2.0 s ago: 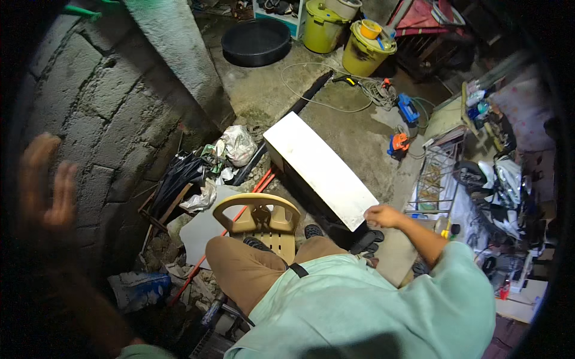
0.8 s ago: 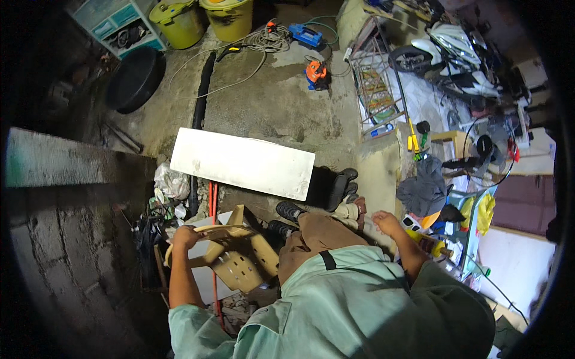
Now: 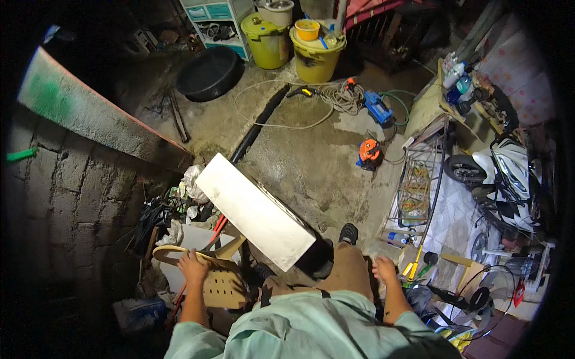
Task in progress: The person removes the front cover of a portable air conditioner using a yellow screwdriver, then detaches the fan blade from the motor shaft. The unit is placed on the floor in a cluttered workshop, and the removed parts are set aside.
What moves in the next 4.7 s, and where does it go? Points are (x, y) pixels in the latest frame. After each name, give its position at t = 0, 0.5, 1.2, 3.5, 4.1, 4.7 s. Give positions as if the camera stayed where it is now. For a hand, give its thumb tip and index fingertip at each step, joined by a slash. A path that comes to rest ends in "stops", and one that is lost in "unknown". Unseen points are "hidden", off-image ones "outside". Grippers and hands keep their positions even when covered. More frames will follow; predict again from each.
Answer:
yellow screwdriver: (414, 267) (414, 267) hidden (416, 269) (271, 146) (193, 161)
left hand: (206, 262)/(193, 250) (276, 276)/(272, 277) (279, 211)/(278, 210) (419, 251)/(421, 250) (289, 142)/(287, 145) (200, 193)/(200, 193)
right hand: (375, 258)/(373, 259) (402, 246)/(399, 247) (397, 129)/(397, 135) (292, 111)/(287, 111) (247, 124)/(240, 136) (186, 152)/(184, 154)

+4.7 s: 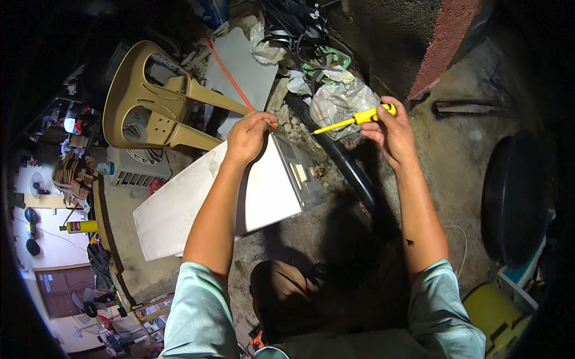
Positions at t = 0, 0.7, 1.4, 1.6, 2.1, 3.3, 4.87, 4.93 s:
yellow screwdriver: (359, 118) (307, 94) (310, 103) (306, 97) (309, 96) (312, 97) (315, 98) (317, 96)
right hand: (379, 107)/(381, 100) (319, 78)/(318, 71) (350, 63)/(342, 84) (320, 62)/(316, 75) (321, 79)/(321, 78) (328, 75)/(324, 78) (331, 84)/(330, 73) (339, 85)/(338, 73)

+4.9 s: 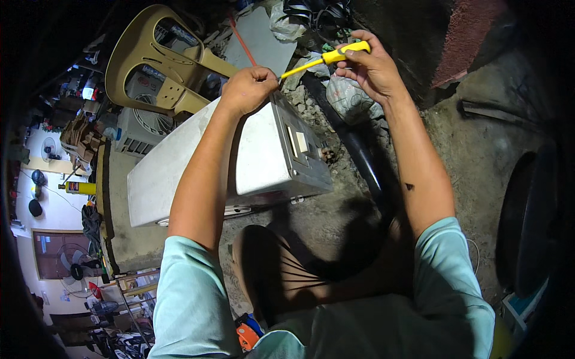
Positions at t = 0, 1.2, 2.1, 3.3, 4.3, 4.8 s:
yellow screwdriver: (328, 58) (356, 155) (354, 156) (353, 153) (350, 150) (355, 149)
left hand: (274, 82)/(272, 85) (272, 71)/(271, 76) (268, 69)/(270, 74) (268, 68)/(270, 71) (293, 175)/(289, 163) (297, 176)/(291, 167)
right hand: (352, 46)/(353, 36) (376, 145)/(382, 140) (375, 145)/(379, 142) (376, 150)/(377, 146) (373, 133)/(372, 145) (386, 131)/(377, 133)

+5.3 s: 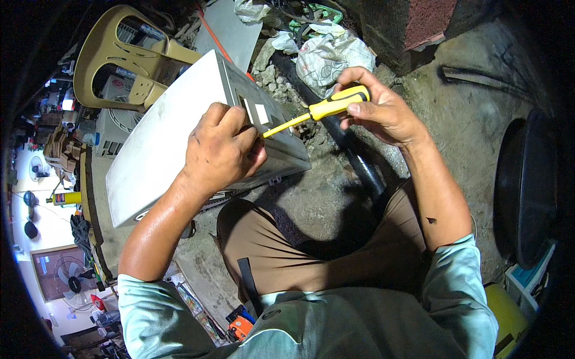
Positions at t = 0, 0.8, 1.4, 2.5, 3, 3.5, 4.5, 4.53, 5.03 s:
yellow screwdriver: (316, 111) (314, 110) (314, 110) (317, 109) (371, 132) (321, 151) (468, 183) (477, 188) hidden
left hand: (255, 148)/(247, 137) (254, 147)/(246, 136) (253, 147)/(249, 134) (255, 146)/(247, 137) (258, 131)/(247, 128) (252, 121)/(240, 119) (261, 136)/(262, 126) (260, 153)/(261, 142) (148, 309)/(151, 309)
right hand: (350, 91)/(344, 95) (344, 83)/(340, 93) (344, 89)/(340, 93) (345, 101)/(340, 85) (364, 94)/(362, 93) (307, 118)/(306, 125) (428, 166)/(418, 154) (433, 175)/(423, 164) (264, 300)/(283, 305)

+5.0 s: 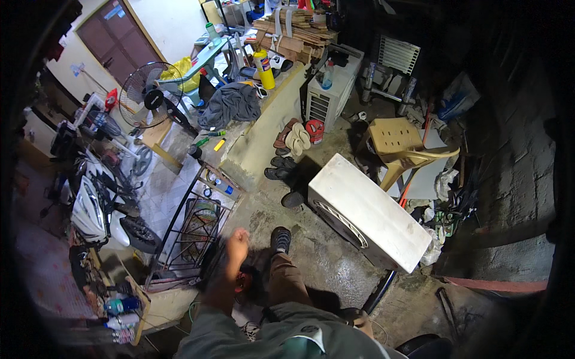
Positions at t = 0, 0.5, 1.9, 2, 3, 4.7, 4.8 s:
left hand: (244, 233)/(246, 235) (233, 134)/(232, 133) (218, 272)/(221, 272) (223, 277)/(225, 277) (382, 192)/(379, 194) stops
right hand: (357, 303)/(356, 308) (335, 291)/(335, 296) (334, 309)/(336, 310) (337, 318)/(339, 318) (401, 160)/(398, 160) (391, 165)/(391, 166) (393, 164)/(393, 165)

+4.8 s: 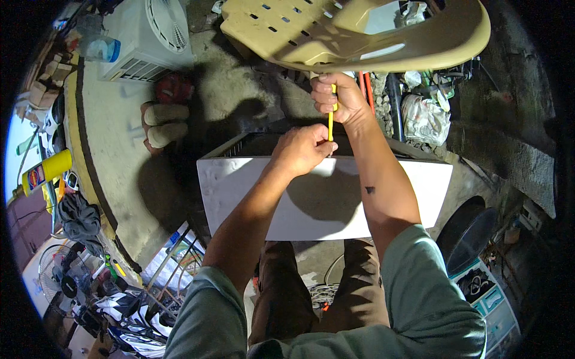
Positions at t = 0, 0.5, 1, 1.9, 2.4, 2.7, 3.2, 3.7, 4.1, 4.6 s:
right hand: (318, 74)/(319, 75) (338, 67)/(318, 74) (342, 70)/(320, 78) (333, 74)/(314, 89) (338, 60)/(314, 75) (335, 71)/(318, 78) (331, 65)/(314, 76) (344, 57)/(319, 70) (335, 65)/(316, 78) (338, 70)/(316, 80)

